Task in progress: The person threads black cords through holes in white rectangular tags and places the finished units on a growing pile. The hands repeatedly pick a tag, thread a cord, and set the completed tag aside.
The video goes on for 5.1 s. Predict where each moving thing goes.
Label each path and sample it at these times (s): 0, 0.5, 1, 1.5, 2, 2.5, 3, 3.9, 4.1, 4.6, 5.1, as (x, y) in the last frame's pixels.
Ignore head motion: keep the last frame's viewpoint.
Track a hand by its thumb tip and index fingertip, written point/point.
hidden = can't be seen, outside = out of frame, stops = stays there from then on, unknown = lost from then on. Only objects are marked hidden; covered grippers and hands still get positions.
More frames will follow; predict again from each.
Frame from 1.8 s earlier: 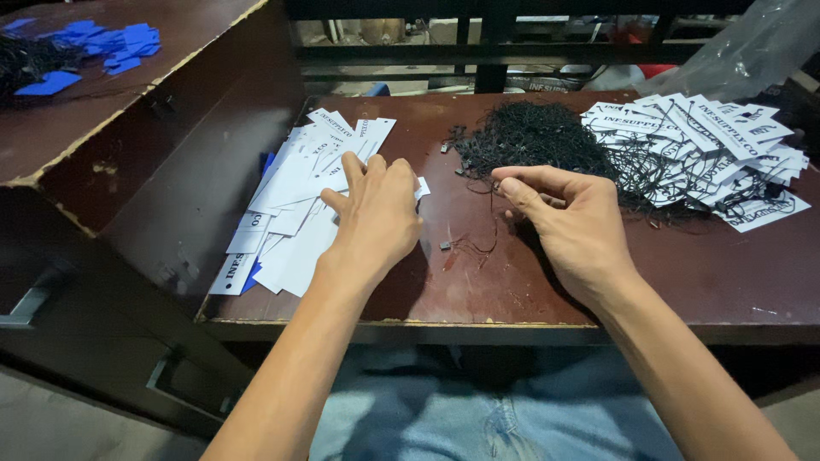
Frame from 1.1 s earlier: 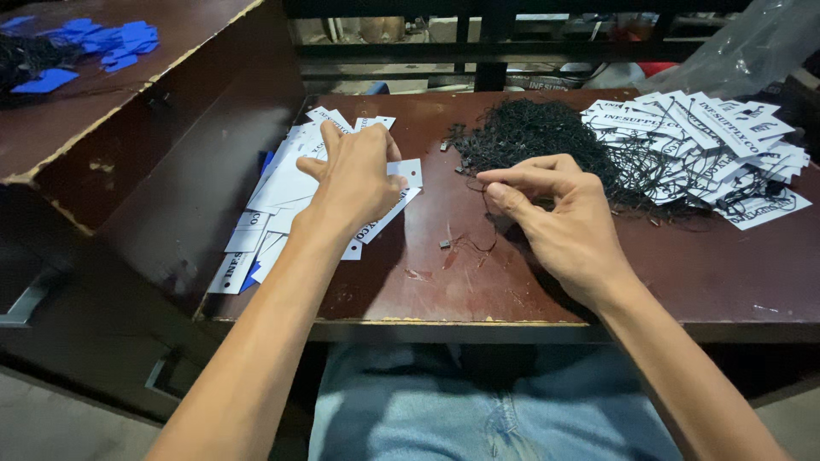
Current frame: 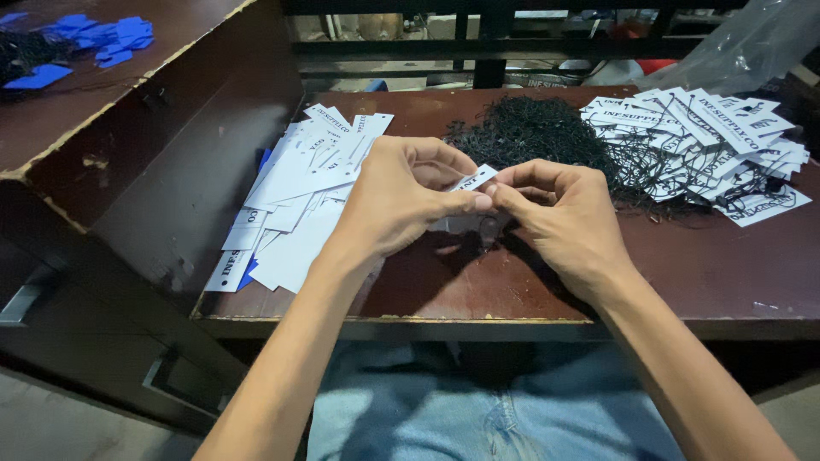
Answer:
white printed tag: (469, 186) (471, 189) (475, 191) (470, 234) (492, 234) (478, 233) (462, 228) (394, 184) (385, 176) (384, 145) (387, 144)
black cord with clasp: (495, 218) (496, 216) (500, 206) (495, 183) (501, 182) (491, 187) (470, 186) (441, 171) (439, 183) (451, 183) (451, 186)
left hand: (494, 203)/(475, 180) (492, 215)/(478, 192) (498, 218)/(495, 179) (492, 188)/(509, 176) (485, 206)/(500, 175) (476, 195)/(476, 179) (431, 186)/(436, 191) (363, 154)/(362, 159) (353, 146)/(350, 147) (342, 123)/(354, 138) (386, 140)/(371, 140)
right hand: (485, 187)/(487, 192) (490, 186)/(487, 190) (492, 189)/(489, 181) (491, 191)/(482, 179) (510, 179)/(495, 187) (495, 192)/(497, 175) (493, 184)/(497, 181) (507, 183)/(505, 184) (514, 190)/(511, 190) (508, 204)/(502, 201) (502, 205)/(497, 199)

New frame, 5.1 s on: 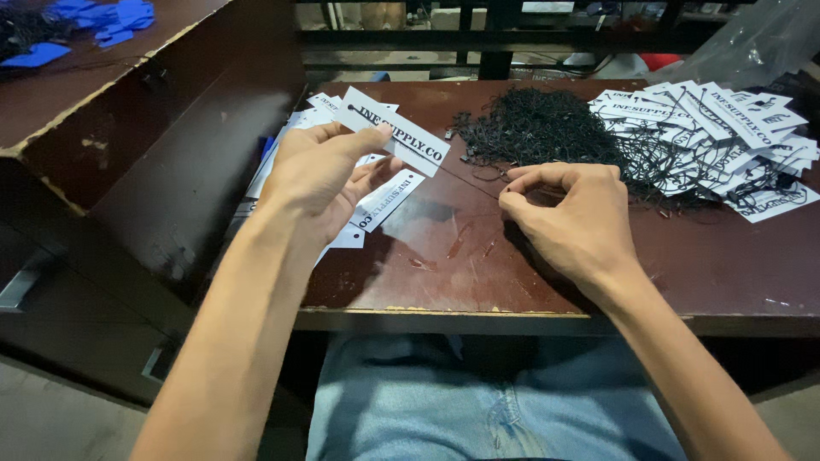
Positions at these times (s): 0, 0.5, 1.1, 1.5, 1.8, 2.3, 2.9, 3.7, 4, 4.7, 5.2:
white printed tag: (395, 132) (432, 146) (466, 134) (476, 135) (572, 113) (743, 105) (727, 105) stops
black cord with clasp: (459, 177) (473, 181) (492, 165) (510, 173) (593, 135) (742, 110) (719, 121) hidden hidden hidden hidden
white rectangular tag: hidden hidden hidden hidden hidden hidden hidden hidden hidden (336, 146) (355, 109)
left hand: (393, 129)/(377, 129) (434, 144)/(415, 136) (462, 142)/(450, 133) (448, 129)/(416, 110) (366, 160)/(336, 115) (378, 174)/(356, 138) (377, 174)/(356, 167) (341, 171)/(328, 170) (314, 175)/(312, 166) (351, 177)/(338, 158) (370, 108)/(353, 99)
right hand: (510, 197)/(505, 191) (522, 159)/(506, 148) (503, 176)/(504, 171) (512, 174)/(515, 172) (607, 139)/(613, 134) (745, 128)/(772, 123) (676, 139)/(711, 134) (540, 181)/(537, 171) (538, 187)/(534, 181) (536, 188)/(531, 184) (540, 180)/(534, 187)

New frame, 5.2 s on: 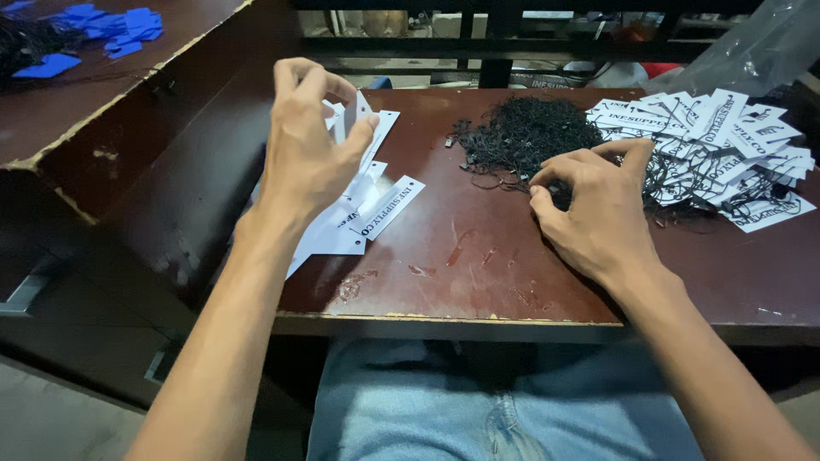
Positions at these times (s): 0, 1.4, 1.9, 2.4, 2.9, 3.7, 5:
white printed tag: (392, 206) (455, 177) hidden hidden hidden (432, 214) (432, 214)
black cord with clasp: hidden (507, 206) (503, 197) (516, 196) (533, 204) (440, 168) (439, 155)
left hand: (372, 117)/(355, 108) (461, 203)/(442, 178) (489, 213)/(497, 192) (503, 212)/(505, 216) (527, 221)/(528, 202) (415, 163)/(420, 150) (416, 142)/(420, 136)
right hand: (539, 188)/(532, 195) (528, 214)/(528, 210) (511, 202)/(516, 208) (527, 182)/(532, 191) (534, 185)/(520, 177) (489, 176)/(493, 159) (511, 165)/(505, 165)

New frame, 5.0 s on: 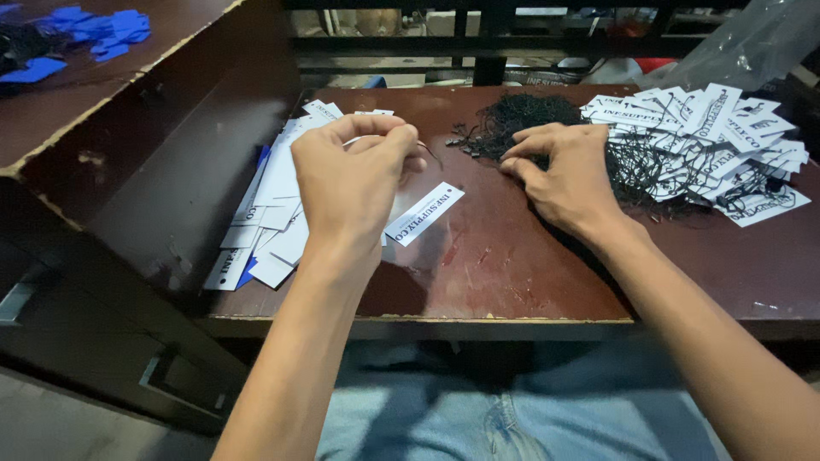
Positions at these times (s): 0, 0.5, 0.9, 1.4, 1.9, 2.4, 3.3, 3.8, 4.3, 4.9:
white printed tag: (424, 214) (424, 214) (424, 214) (424, 214) (453, 201) (451, 189) (471, 157) stops
black cord with clasp: (430, 154) (479, 152) (505, 157) (586, 165) (521, 185) (492, 179) (511, 187) stops
left hand: (407, 141)/(411, 134) (463, 150)/(470, 151) (498, 147)/(495, 158) (444, 185)/(402, 133) (445, 213)/(433, 210) (442, 204)/(440, 172) (495, 158)/(482, 139) (498, 165)/(483, 143) stops
right hand: (505, 163)/(499, 163) (498, 134)/(484, 155) (502, 117)/(503, 152) (566, 101)/(561, 107) (506, 170)/(502, 163) (495, 176)/(489, 165) (499, 164)/(492, 154) (491, 170)/(488, 161) (487, 168)/(484, 167) (493, 174)/(484, 164)

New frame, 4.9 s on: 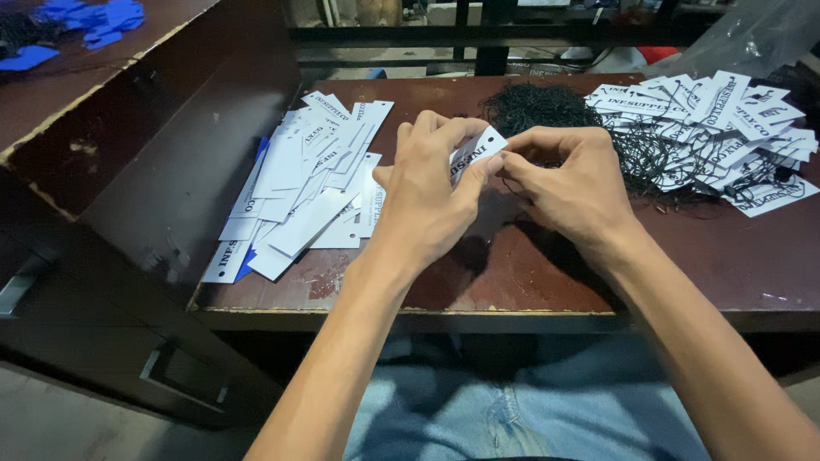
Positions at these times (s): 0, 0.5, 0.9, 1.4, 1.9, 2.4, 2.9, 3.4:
left hand: (501, 160)/(484, 133) (496, 162)/(481, 119) (502, 163)/(489, 123) (482, 147)/(473, 132) (487, 147)/(477, 128) (490, 150)/(479, 132) (473, 149)/(467, 134) (482, 152)/(484, 135)
right hand: (495, 165)/(487, 156) (498, 155)/(493, 149) (485, 155)/(482, 147) (497, 166)/(492, 160) (493, 165)/(486, 157) (486, 160)/(482, 155) (495, 153)/(493, 152) (499, 143)/(492, 151)

